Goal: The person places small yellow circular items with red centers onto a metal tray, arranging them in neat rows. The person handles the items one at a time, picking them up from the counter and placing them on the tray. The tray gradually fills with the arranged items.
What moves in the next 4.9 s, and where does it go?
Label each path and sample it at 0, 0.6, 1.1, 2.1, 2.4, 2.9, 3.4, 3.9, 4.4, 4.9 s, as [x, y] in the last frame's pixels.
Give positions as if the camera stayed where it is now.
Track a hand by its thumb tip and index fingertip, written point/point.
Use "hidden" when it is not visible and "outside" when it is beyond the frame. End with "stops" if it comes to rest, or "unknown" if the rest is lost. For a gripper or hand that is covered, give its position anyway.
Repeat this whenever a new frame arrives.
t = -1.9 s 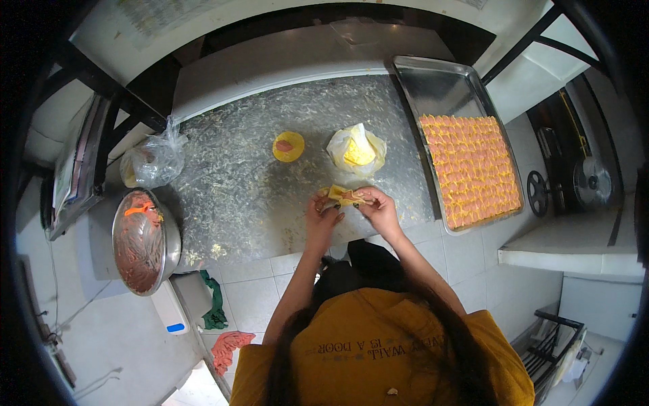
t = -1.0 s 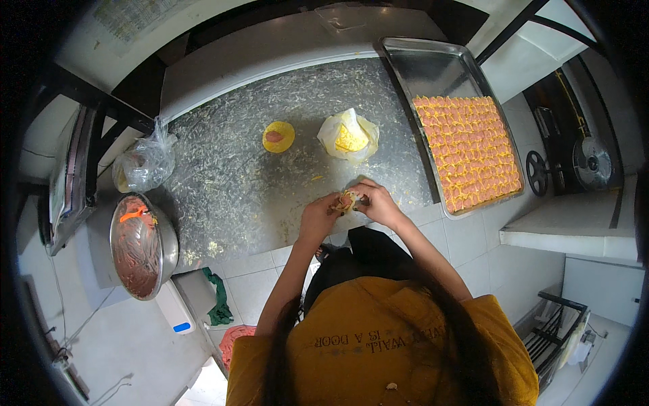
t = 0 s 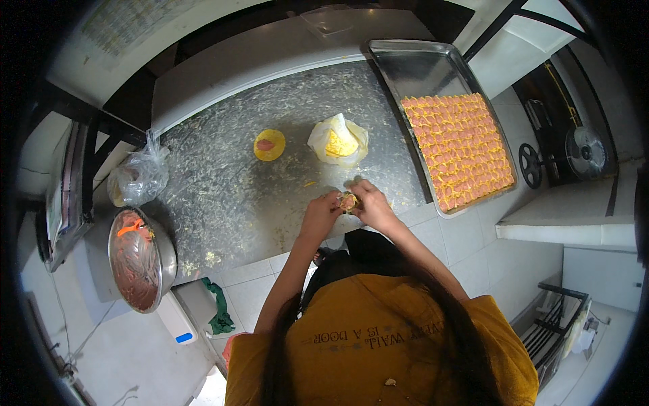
yellow dumpling with pink filling: [348, 202] [347, 199] [347, 199] [347, 198] [346, 199] [343, 198] [417, 116] [392, 96] [397, 95] [403, 94]
yellow dumpling with pink filling: [269, 145] [269, 145] [269, 145] [269, 145] [269, 145] [269, 145] [265, 145] [272, 162] [282, 166] [281, 171]
left hand: [344, 208]/[339, 199] [344, 204]/[339, 194] [341, 207]/[337, 196] [342, 204]/[339, 191] [342, 204]/[337, 192] [327, 201]/[324, 191] [262, 166]/[254, 165] [268, 179]/[262, 181] [274, 187]/[269, 188] [273, 185]/[270, 187]
right hand: [355, 204]/[348, 188] [355, 202]/[347, 187] [355, 202]/[349, 191] [353, 203]/[347, 190] [352, 202]/[346, 190] [346, 206]/[347, 184] [412, 125]/[409, 112] [396, 98]/[385, 93] [396, 99]/[386, 94] [403, 83]/[394, 77]

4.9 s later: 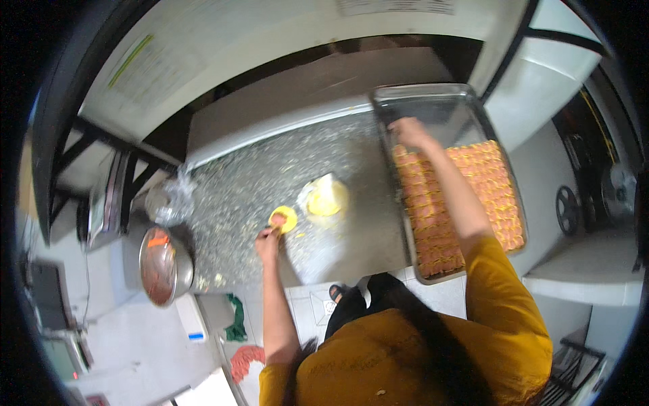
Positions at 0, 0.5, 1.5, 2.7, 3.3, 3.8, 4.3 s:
yellow dumpling with pink filling: [282, 219] [294, 243] [310, 248] [321, 261] stops
left hand: [279, 228]/[276, 230] [282, 241]/[289, 230] [305, 252]/[306, 240] [320, 268]/[316, 255] [324, 268]/[321, 256] [321, 265]/[316, 257] [323, 266]/[322, 255]
right hand: [404, 136]/[397, 129] [312, 239]/[310, 234] [324, 249]/[321, 241] [333, 265]/[325, 253] [335, 265]/[326, 254] [333, 263]/[326, 256] [334, 262]/[328, 249]

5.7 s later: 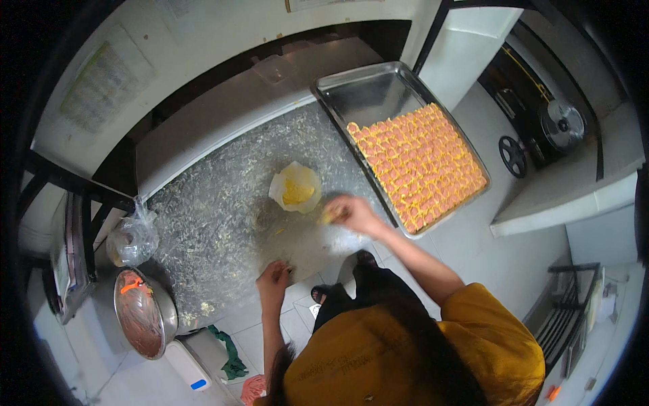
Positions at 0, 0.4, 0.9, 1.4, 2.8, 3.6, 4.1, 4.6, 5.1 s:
yellow dumpling with pink filling: [330, 215] [364, 112] [361, 125] stops
stack of yellow wrappers: hidden hidden hidden hidden [274, 185] [243, 195] [212, 294] [205, 304] [201, 296]
left hand: [286, 272]/[283, 265] [295, 322]/[292, 317] [330, 323]/[325, 318] [334, 318]/[328, 312] [234, 320]/[230, 313] [215, 282]/[217, 269] [212, 302]/[214, 293] [199, 310]/[201, 302] [202, 301]/[201, 295]
right hand: [337, 217]/[329, 209] [365, 117]/[356, 111] [353, 130]/[345, 126] [354, 128]/[346, 126] [282, 189]/[279, 184] [247, 208]/[246, 201] [217, 298]/[215, 294] [207, 258]/[206, 248] [202, 298]/[198, 292]

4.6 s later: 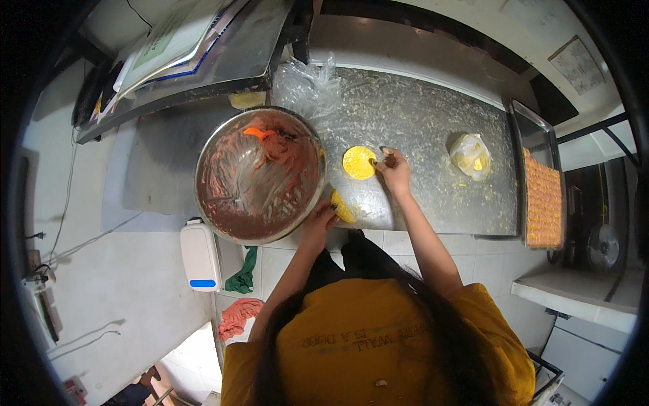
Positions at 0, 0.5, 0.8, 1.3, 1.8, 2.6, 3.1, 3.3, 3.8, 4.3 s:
stack of yellow wrappers: [342, 206] [351, 196] [355, 194] [357, 193] [354, 196] [371, 193] [364, 196] [366, 197] [352, 201] [332, 224]
left hand: [331, 208]/[332, 201] [343, 201]/[343, 194] [347, 199]/[346, 191] [349, 195]/[347, 189] [348, 197]/[345, 190] [361, 194]/[363, 187] [355, 198]/[354, 189] [354, 201]/[354, 192] [344, 205]/[343, 197] [323, 228]/[323, 218]
right hand: [376, 163]/[380, 153] [357, 198]/[355, 190] [364, 192]/[360, 188] [367, 188]/[362, 184] [395, 173]/[397, 163] [378, 192]/[376, 186] [420, 176]/[424, 166] [423, 179]/[427, 169] [370, 199]/[371, 191] [363, 207]/[364, 197]

